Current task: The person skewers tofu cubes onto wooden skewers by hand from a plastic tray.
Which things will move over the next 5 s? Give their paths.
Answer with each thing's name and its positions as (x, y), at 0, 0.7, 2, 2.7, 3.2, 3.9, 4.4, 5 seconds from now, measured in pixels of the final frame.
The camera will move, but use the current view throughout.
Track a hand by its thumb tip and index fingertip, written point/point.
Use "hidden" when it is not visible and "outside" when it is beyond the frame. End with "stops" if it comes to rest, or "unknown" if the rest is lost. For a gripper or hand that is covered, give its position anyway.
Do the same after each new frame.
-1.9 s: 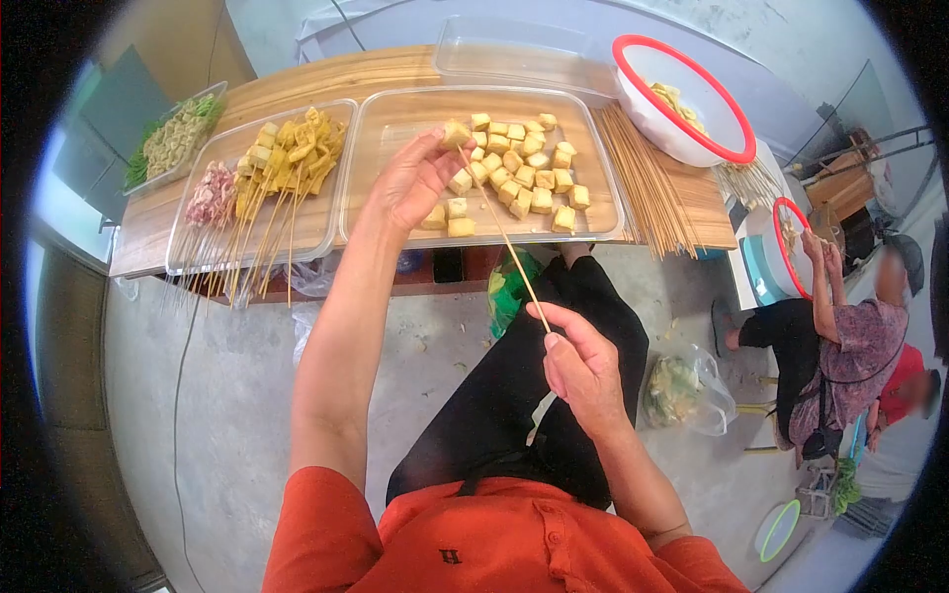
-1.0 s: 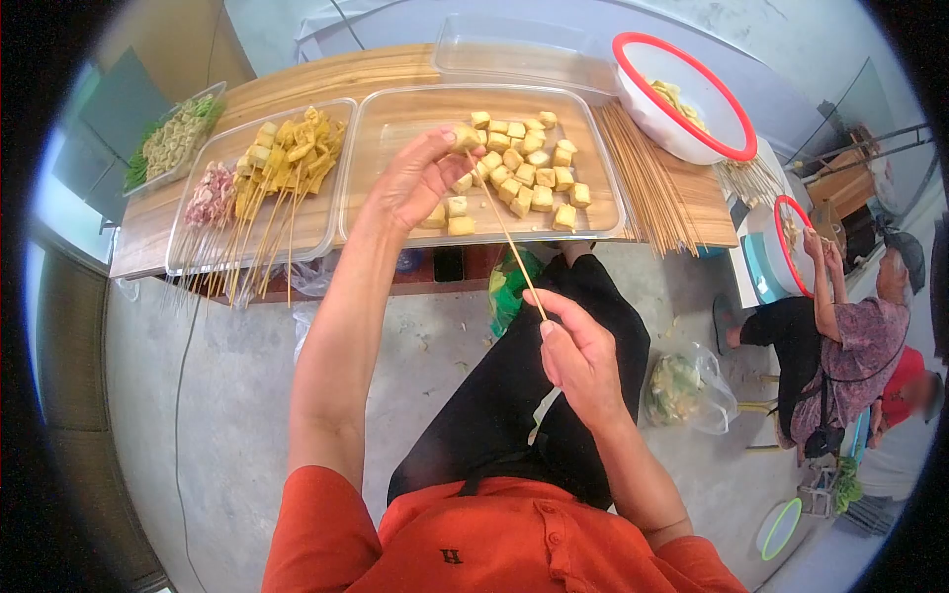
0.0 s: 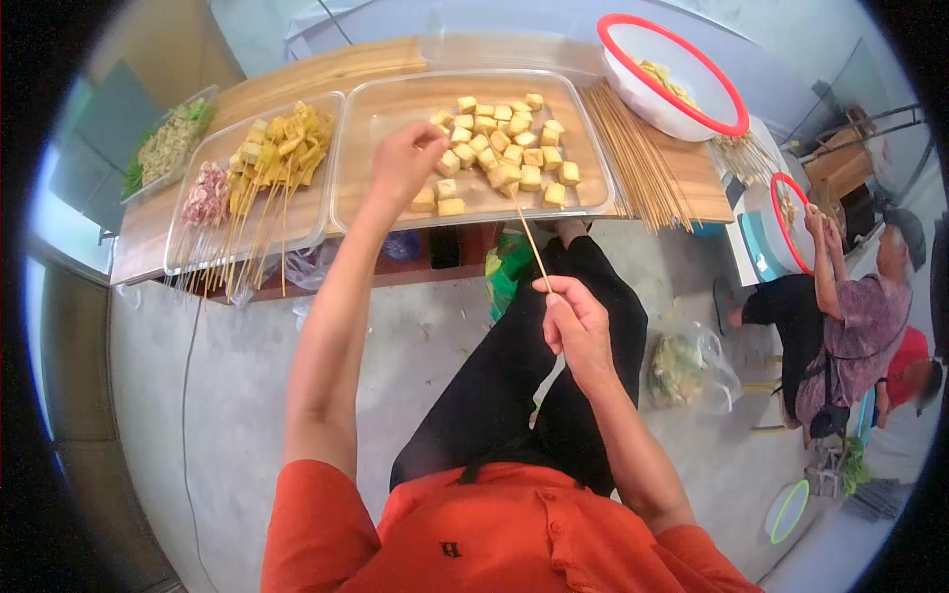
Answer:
wooden skewer: (523, 222) (515, 235) hidden (490, 236) (485, 225) (480, 210) (487, 212) (534, 238)
tofu cube: (504, 176) (495, 190) hidden (467, 188) (460, 174) (451, 156) (458, 158) (513, 190)
pale tofu cube: (448, 163) (441, 134) (434, 133) (437, 133) (438, 133) (438, 130) (448, 136) (499, 169)
left hand: (448, 145)/(441, 142) (431, 134)/(440, 127) (417, 132)/(427, 126) (420, 133)/(433, 124) (422, 135)/(435, 122) (423, 132)/(438, 119) (434, 139)/(446, 127) (440, 167)/(428, 153)
right hand: (552, 298)/(537, 288) (560, 328)/(544, 316) unknown

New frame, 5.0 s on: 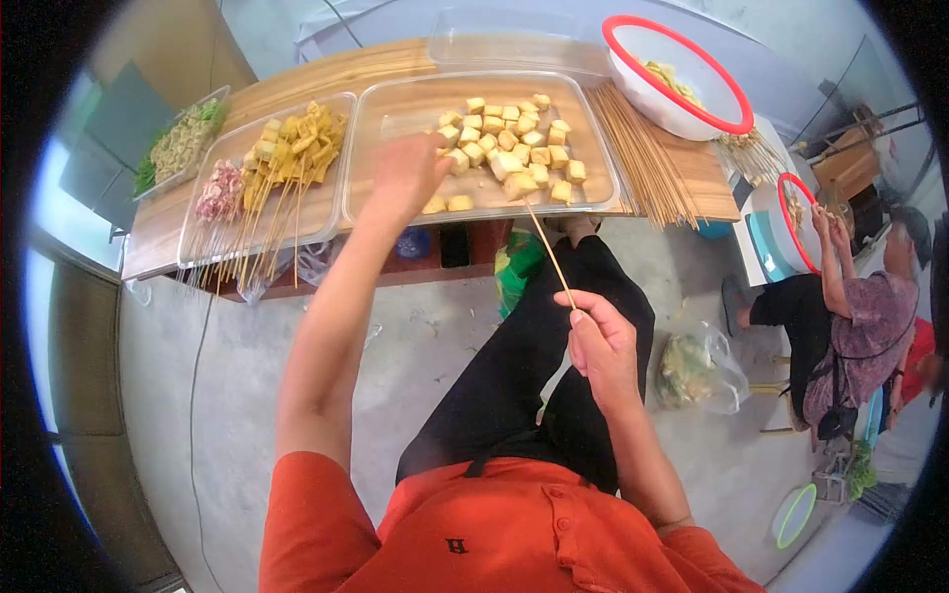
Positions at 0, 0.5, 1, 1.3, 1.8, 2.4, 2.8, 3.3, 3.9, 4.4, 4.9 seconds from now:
wooden skewer: (540, 231) (535, 234) (506, 227) (502, 224) (497, 221) (496, 216) (494, 211) (492, 209) (483, 216) (470, 214) (458, 209)
tofu cube: (519, 185) (515, 190) (484, 185) (481, 183) (475, 180) (476, 175) (474, 168) (474, 169) (464, 174) (449, 174) (440, 171)
pale tofu cube: (506, 165) (502, 169) (469, 164) (465, 162) (459, 159) (460, 154) (460, 148) (461, 150) (453, 155) (438, 155) (430, 152)
left hand: (450, 164)/(438, 151) (465, 180)/(465, 156) (427, 119)/(433, 115) (422, 120)/(426, 119) (425, 122)/(436, 119) (429, 124)/(440, 117) (433, 125)/(444, 118) (425, 114)/(462, 119) (433, 123)/(458, 123) (425, 127)/(446, 129) (415, 127)/(439, 127)
right hand: (575, 315)/(560, 300) (572, 318)/(556, 302) (555, 320)/(540, 303) unknown

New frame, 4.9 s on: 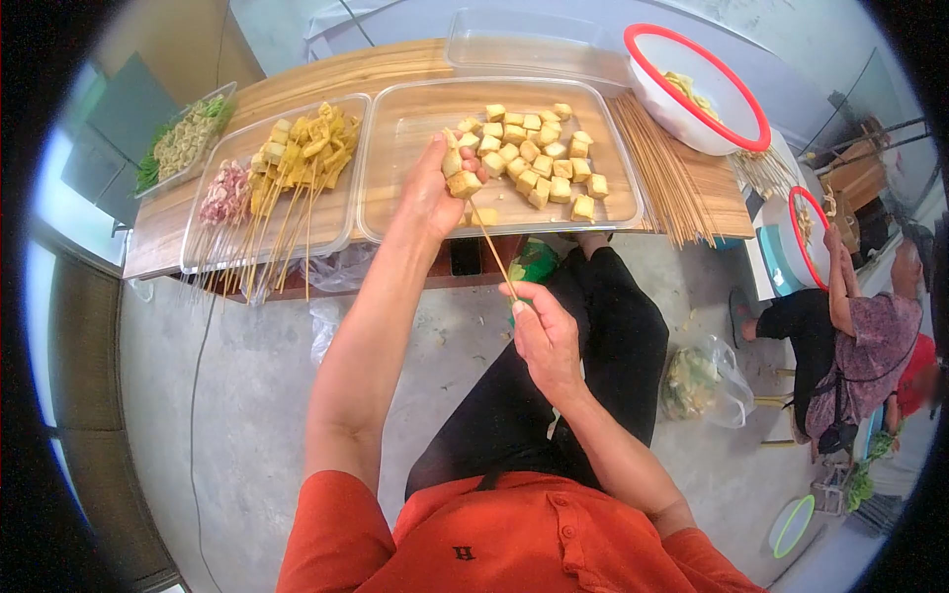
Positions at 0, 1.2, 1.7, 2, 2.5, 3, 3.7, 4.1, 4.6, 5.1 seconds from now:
wooden skewer: (482, 225) (490, 211) (488, 212) (487, 211) (520, 212) (488, 226) (278, 192) stops
tofu cube: (463, 184) (472, 176) (466, 176) (464, 175) (493, 172) hidden hidden hidden (297, 143) (297, 143)
pale tofu cube: (452, 163) (462, 147) (457, 148) (456, 146) (491, 148) (461, 138) (300, 122) stops
tofu cube: (448, 141) (452, 129) (449, 128) (448, 127) (480, 122) (454, 107) (307, 108) stops
left hand: (436, 135)/(460, 135) (481, 147)/(474, 137) (459, 136)/(472, 133) (458, 136)/(470, 130) (482, 140)/(487, 131) (483, 148)/(473, 128) (300, 133)/(291, 122) (347, 105)/(333, 81) (497, 158)/(488, 117) (501, 162)/(493, 128)
right hand: (517, 307)/(504, 292) (524, 281)/(505, 269) (520, 279)/(500, 268) (519, 274)/(499, 265) (543, 285)/(528, 268) (542, 317)/(531, 295) (585, 338)/(569, 332) (577, 343)/(560, 337) (607, 336)/(594, 331) (693, 225)/(697, 211)

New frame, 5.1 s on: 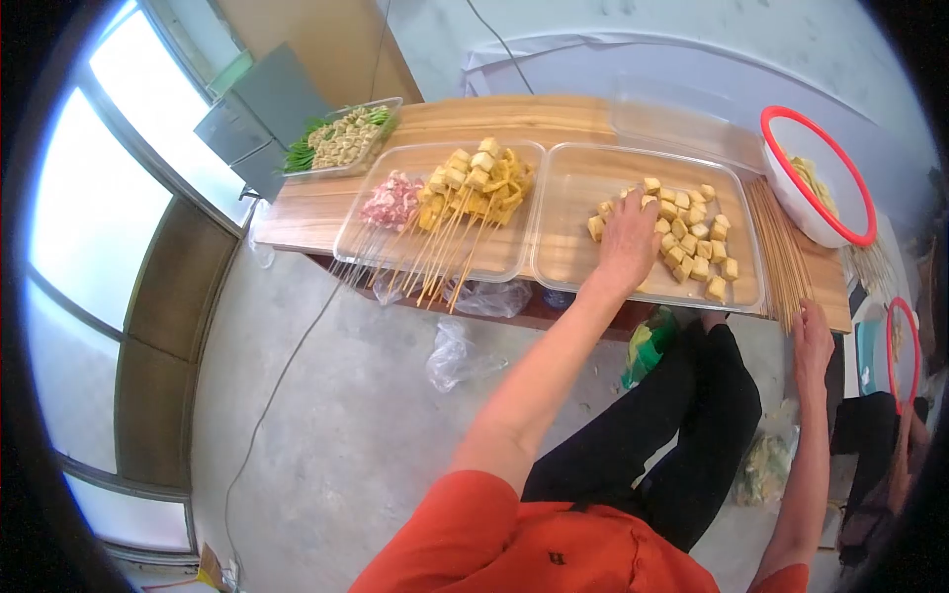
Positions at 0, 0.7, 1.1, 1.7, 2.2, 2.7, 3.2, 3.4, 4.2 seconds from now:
wooden skewer: hidden hidden (779, 252) (783, 288) (745, 345) (707, 343) (684, 316) stops
left hand: (657, 236)/(655, 205) (659, 240)/(658, 214) (659, 240)/(657, 217) (653, 227)/(649, 204) (657, 242)/(658, 224) (652, 214)/(652, 205) (649, 216)/(649, 201) (653, 219)/(653, 202) (658, 223)/(658, 202)
right hand: (801, 316)/(806, 303) (784, 301)/(790, 304) (795, 296)/(797, 301) (794, 355)/(785, 339) (730, 407)/(706, 404) (704, 428)/(696, 403) (689, 404)/(677, 382) stops

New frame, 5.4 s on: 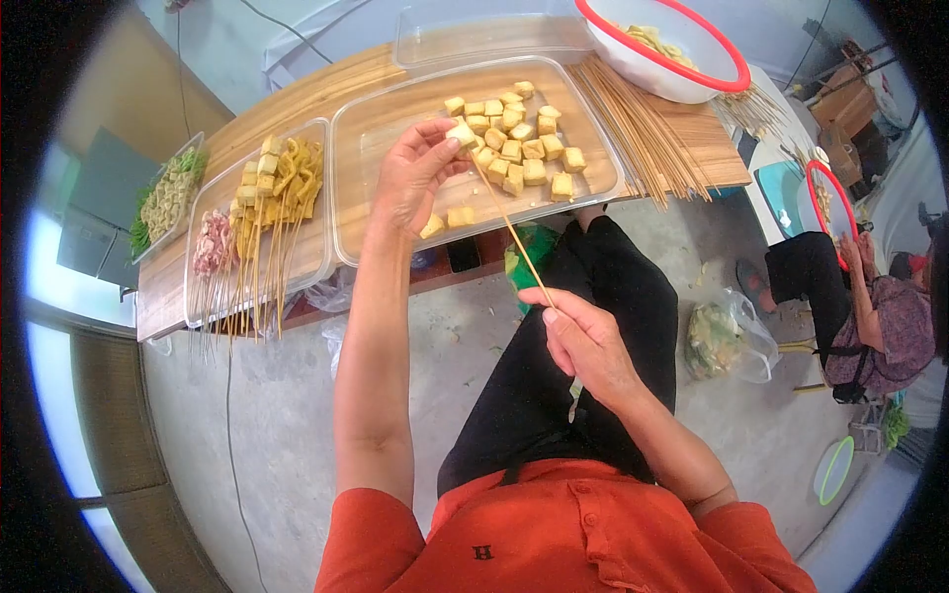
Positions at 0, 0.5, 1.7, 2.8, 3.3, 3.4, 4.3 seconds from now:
wooden skewer: (507, 221) (501, 211) (523, 207) (712, 199) (679, 300) (643, 256) (481, 231)
pale tofu cube: (461, 136) (462, 137) (503, 168) (734, 142) (683, 249) (637, 193) (452, 187)
tofu cube: hidden hidden hidden (420, 164) (427, 141) stops
left hand: (452, 140)/(453, 125) (456, 141)/(454, 125) (444, 131)/(453, 134) (411, 175)/(408, 162) (426, 172)/(420, 151) (432, 157)/(426, 140) (405, 129)/(430, 124)
right hand: (549, 316)/(525, 300) (539, 301)/(515, 286) (549, 291)/(533, 282) (648, 323)/(625, 302) (662, 388)/(646, 374) (643, 359)/(622, 343) (528, 318)/(504, 305)

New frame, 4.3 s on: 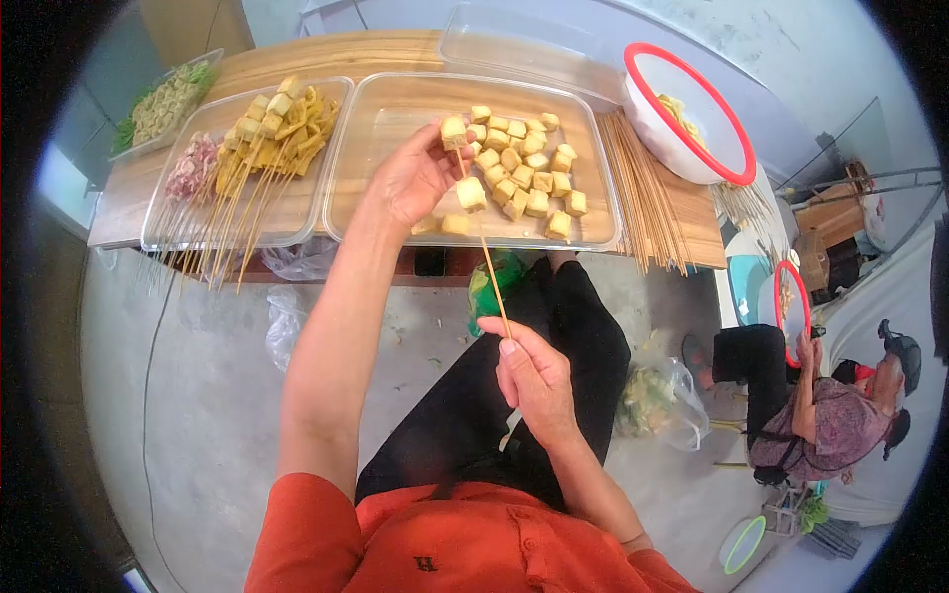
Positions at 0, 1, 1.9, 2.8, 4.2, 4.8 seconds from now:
wooden skewer: (485, 246) hidden (493, 238) (483, 216) (461, 186) (549, 252)
pale tofu cube: (470, 194) hidden (481, 181) (471, 165) (454, 153) (550, 218)
tofu cube: (454, 133) (454, 134) (469, 133) (463, 134) (450, 126) (547, 190)
left hand: (438, 120)/(461, 124) (439, 121)/(463, 126) (452, 119)/(479, 122) (451, 114)/(487, 119) (433, 107)/(470, 117) (423, 119)/(416, 107)

